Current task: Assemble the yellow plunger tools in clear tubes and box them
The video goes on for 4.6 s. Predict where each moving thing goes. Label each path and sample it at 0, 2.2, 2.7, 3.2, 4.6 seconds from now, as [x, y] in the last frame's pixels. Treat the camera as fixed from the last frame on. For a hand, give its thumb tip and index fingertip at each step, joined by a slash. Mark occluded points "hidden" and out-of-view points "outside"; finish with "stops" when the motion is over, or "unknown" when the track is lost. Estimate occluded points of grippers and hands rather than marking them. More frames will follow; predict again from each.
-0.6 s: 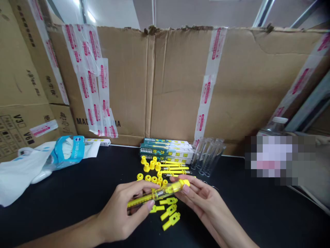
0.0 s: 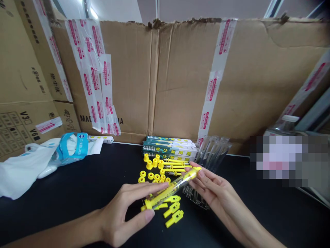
clear tube spring scale with yellow plunger and caps: [172, 189] [180, 206] [180, 205] [178, 205] [177, 204]
right hand: [197, 170]/[190, 161] [193, 178]/[186, 174] [195, 178]/[185, 163] [194, 176]/[184, 172] [197, 177]/[186, 162]

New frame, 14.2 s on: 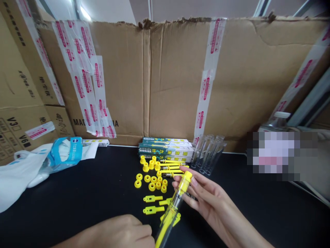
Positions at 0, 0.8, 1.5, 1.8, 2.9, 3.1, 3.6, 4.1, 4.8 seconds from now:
clear tube spring scale with yellow plunger and caps: [173, 210] [170, 208] [169, 208] [170, 208] [170, 209] [169, 205] [167, 206] [167, 200] [165, 194]
left hand: outside outside outside outside [152, 247]/outside [157, 242]/[150, 247] [151, 246]/outside [156, 228]/[166, 228] [149, 209]/[161, 187]
right hand: [191, 177]/[181, 166] [191, 181]/[183, 166] [190, 178]/[180, 169] [190, 180]/[181, 173] [193, 175]/[183, 176] [194, 176]/[182, 171] [191, 178]/[181, 170] [194, 174]/[186, 164] [192, 173]/[186, 163]

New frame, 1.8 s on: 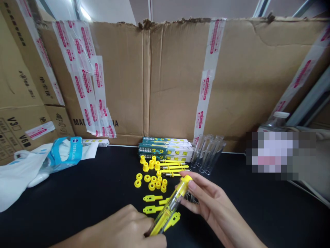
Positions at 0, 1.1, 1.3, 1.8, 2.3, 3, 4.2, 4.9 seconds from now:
clear tube spring scale with yellow plunger and caps: [170, 208] [170, 209] [170, 205] [168, 206] [167, 201] [165, 194] [146, 172] [132, 184]
left hand: outside [152, 247]/outside [158, 242]/[151, 247] [152, 246]/outside [156, 228]/[166, 228] [149, 209]/[161, 187] [144, 174]/[145, 179] [137, 167]/[138, 184]
right hand: [190, 180]/[181, 173] [193, 175]/[183, 177] [194, 176]/[182, 171] [191, 178]/[181, 170] [194, 174]/[186, 164] [192, 174]/[186, 163] [183, 187]/[178, 183] [176, 205]/[167, 205]

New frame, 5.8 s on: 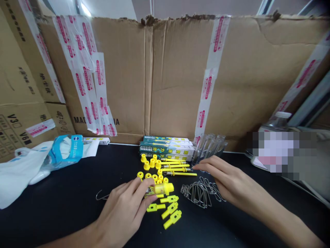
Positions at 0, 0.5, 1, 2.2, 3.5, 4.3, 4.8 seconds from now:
clear tube spring scale with yellow plunger and caps: [142, 192] [138, 192] [137, 197] [138, 199] [137, 206] [134, 208] [134, 208]
metal wire handle loop: hidden hidden hidden [206, 188] [173, 203] [171, 209] [168, 213]
left hand: [152, 193]/[154, 187] [149, 194]/[157, 186] [160, 208]/[158, 201] [160, 209]/[159, 200] [159, 210]/[161, 200] [165, 219]/[155, 209] [161, 212]/[156, 212]
right hand: [218, 175]/[194, 170] [214, 177]/[204, 181] [200, 178]/[189, 179] [202, 178]/[204, 186] [176, 198]/[171, 196] [176, 211]/[165, 201] [179, 219]/[162, 203]

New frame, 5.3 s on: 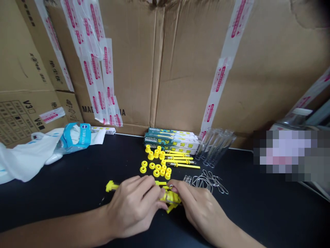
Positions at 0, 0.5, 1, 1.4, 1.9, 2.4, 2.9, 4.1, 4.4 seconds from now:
clear tube spring scale with yellow plunger and caps: [139, 192] [140, 189] [139, 188] [142, 189] [143, 189] [143, 190] [143, 190] [143, 182] [143, 182]
metal wire handle loop: [172, 195] [174, 194] [171, 191] [187, 187] [194, 194] [192, 191] [189, 190] [175, 188] [175, 188]
left hand: [165, 195]/[159, 198] [170, 201]/[163, 189] [171, 202]/[164, 185] [168, 198]/[163, 188] [171, 200]/[161, 189] [170, 201]/[162, 191] [169, 201]/[162, 189] [156, 183]/[164, 176] [156, 185]/[163, 178]
right hand: [182, 191]/[168, 189] [179, 192]/[173, 188] [177, 194]/[171, 191] [190, 179]/[188, 196] [176, 195]/[196, 198] [175, 195]/[194, 197] [173, 196]/[194, 199] [182, 189]/[169, 180] [180, 189]/[168, 176]

